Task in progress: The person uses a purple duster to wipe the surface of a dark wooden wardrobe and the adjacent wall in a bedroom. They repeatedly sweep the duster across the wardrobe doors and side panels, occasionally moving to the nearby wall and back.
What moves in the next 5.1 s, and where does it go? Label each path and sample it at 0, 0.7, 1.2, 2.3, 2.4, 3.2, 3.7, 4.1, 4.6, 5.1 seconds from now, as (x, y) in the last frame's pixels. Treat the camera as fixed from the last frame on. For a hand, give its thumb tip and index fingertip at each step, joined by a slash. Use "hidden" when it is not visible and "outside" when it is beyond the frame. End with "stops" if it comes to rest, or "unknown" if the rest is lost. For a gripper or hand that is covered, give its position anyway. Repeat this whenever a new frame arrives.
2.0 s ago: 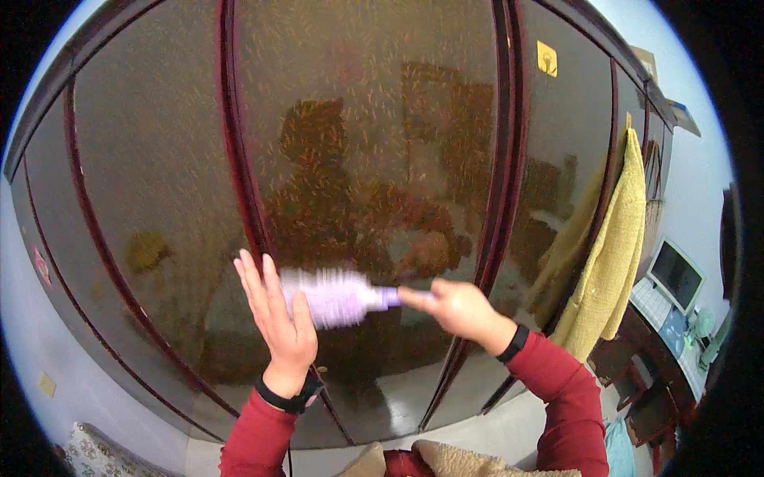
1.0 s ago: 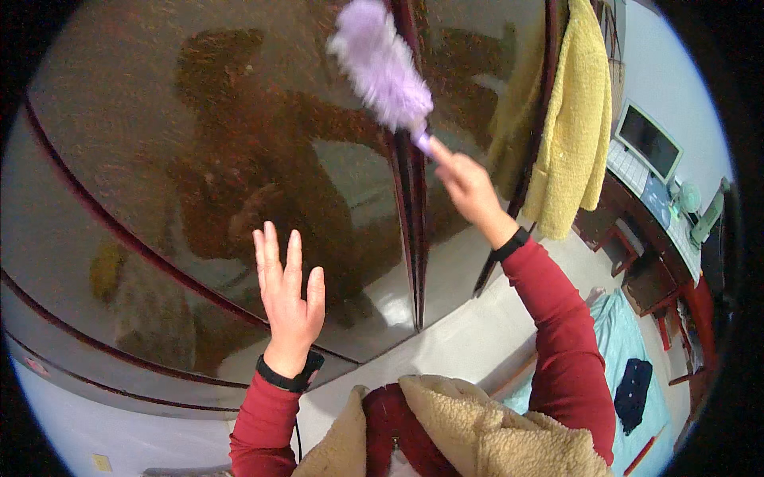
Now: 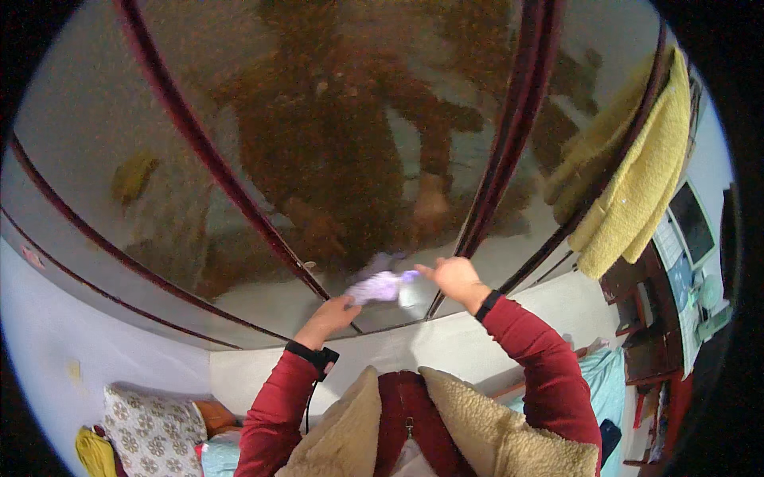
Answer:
purple fluffy duster: (382, 286) (433, 279) (415, 251) (294, 70) outside hidden hidden hidden (101, 60) (176, 178)
left hand: (358, 308)/(351, 300) (361, 294)/(353, 282) (412, 252)/(406, 232) (285, 159)/(227, 127) (276, 164)/(220, 131) (259, 105)/(215, 53) (136, 102)/(110, 73) (99, 150)/(78, 132) (96, 178)/(77, 151) (147, 207)/(125, 185)
right hand: (438, 272)/(410, 262) (466, 273)/(459, 266) (462, 257)/(452, 247) (430, 127)/(405, 88) (468, 94)/(468, 54) (462, 4)/outside unknown

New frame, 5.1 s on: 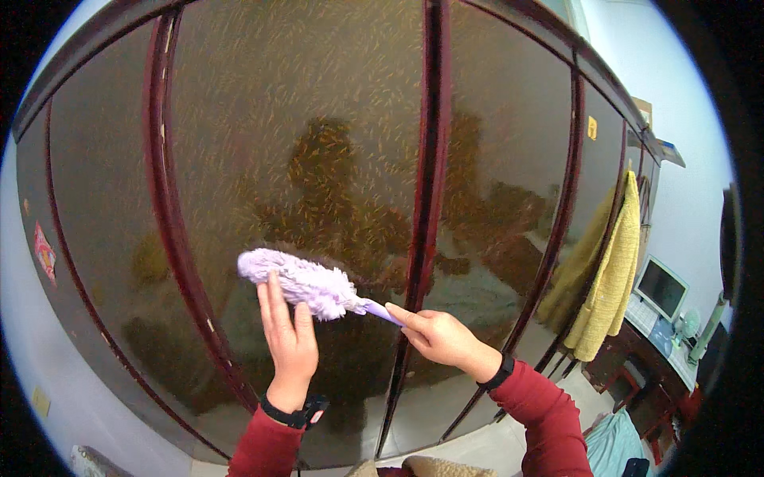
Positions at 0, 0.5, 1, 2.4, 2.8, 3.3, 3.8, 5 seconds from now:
purple fluffy duster: (315, 287) (249, 315) (396, 190) (338, 388) (334, 397) (462, 233) (354, 428) (501, 185)
left hand: (301, 304)/(275, 272) (232, 349)/(207, 333) (286, 349)/(266, 321) (260, 388)/(238, 381) (265, 383)/(239, 372) (292, 380)/(267, 363) (251, 389)/(228, 377) (423, 332)/(419, 294)
right hand: (407, 332)/(387, 303) (345, 342)/(324, 317) (459, 285)/(458, 254) (413, 377)/(396, 368) (414, 391)/(395, 382) (473, 323)/(477, 295) (398, 421)/(383, 415) (491, 281)/(498, 254)

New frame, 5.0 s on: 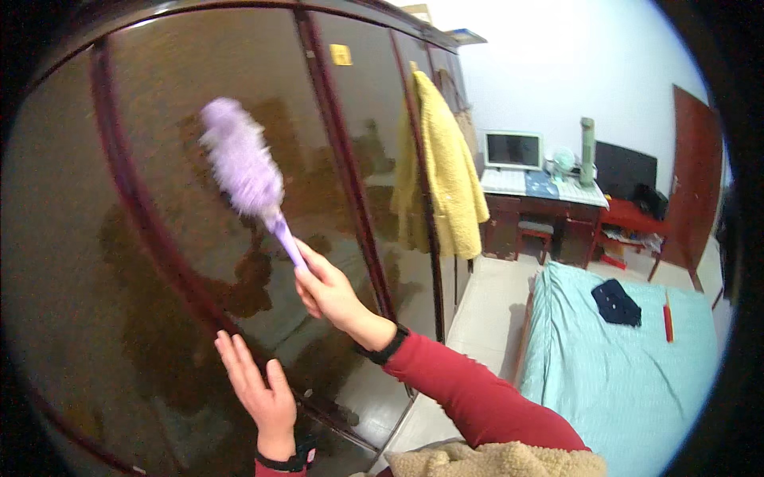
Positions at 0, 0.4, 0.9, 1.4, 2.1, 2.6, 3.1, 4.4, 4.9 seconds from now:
purple fluffy duster: (251, 176) (321, 198) (280, 256) (310, 242) (333, 269) (334, 356) (364, 397) (307, 171) (253, 275)
left hand: (268, 363)/(235, 335) (276, 340)/(243, 316) (289, 365)/(251, 355) (289, 393)/(259, 389) (322, 390)/(319, 390) (329, 403)/(319, 401) (335, 425)/(331, 421) (276, 373)/(253, 357) (293, 335)/(260, 312)
right hand: (296, 274)/(291, 242) (331, 293)/(325, 268) (353, 309)/(339, 291) (369, 290)/(357, 275) (384, 298)/(373, 296) (384, 316)/(379, 311) (383, 364)/(385, 361) (332, 259)/(323, 242) (338, 285)/(326, 265)

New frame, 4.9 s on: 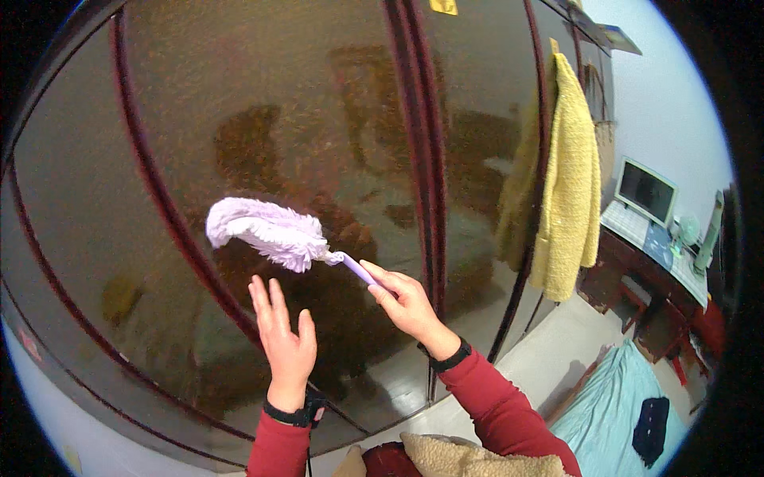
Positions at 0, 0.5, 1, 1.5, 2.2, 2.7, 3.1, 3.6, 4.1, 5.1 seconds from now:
purple fluffy duster: (284, 237) (296, 287) hidden hidden hidden hidden (226, 228) (172, 116) outside (30, 191)
left hand: (300, 314)/(271, 279) (305, 298)/(263, 273) (348, 262)/(301, 233) unknown
right hand: (375, 281)/(372, 252) (368, 340)/(365, 315) (378, 339)/(375, 311) (391, 334)/(384, 305) (354, 345)/(350, 317) (320, 353)/(312, 326) (331, 336)/(310, 299) (297, 186)/(278, 143) (358, 118)/(362, 80) (83, 212)/(64, 187)

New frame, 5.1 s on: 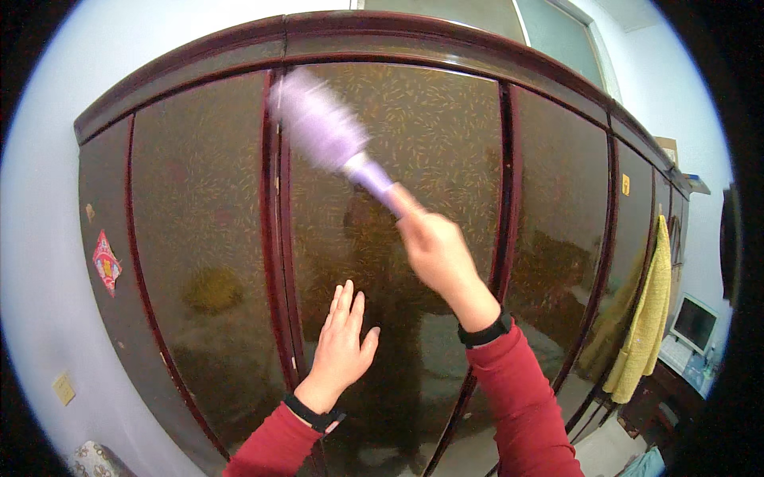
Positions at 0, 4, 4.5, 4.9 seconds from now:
right hand: (419, 215)/(414, 179) (405, 445)/(419, 408) (402, 452)/(414, 441) (404, 436)/(413, 406)

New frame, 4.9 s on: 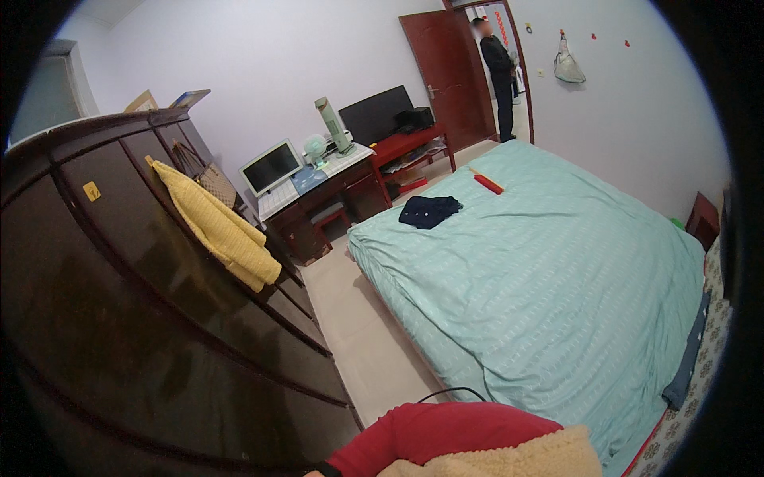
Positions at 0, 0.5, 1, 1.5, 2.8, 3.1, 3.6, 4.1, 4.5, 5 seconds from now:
purple fluffy duster: hidden (109, 455) outside outside outside outside outside outside outside outside
right hand: outside (195, 459)/(163, 452) outside (244, 469)/outside (253, 457)/(240, 469) outside (245, 444)/(229, 450) (309, 445)/(308, 447) (300, 473)/(298, 469) outside

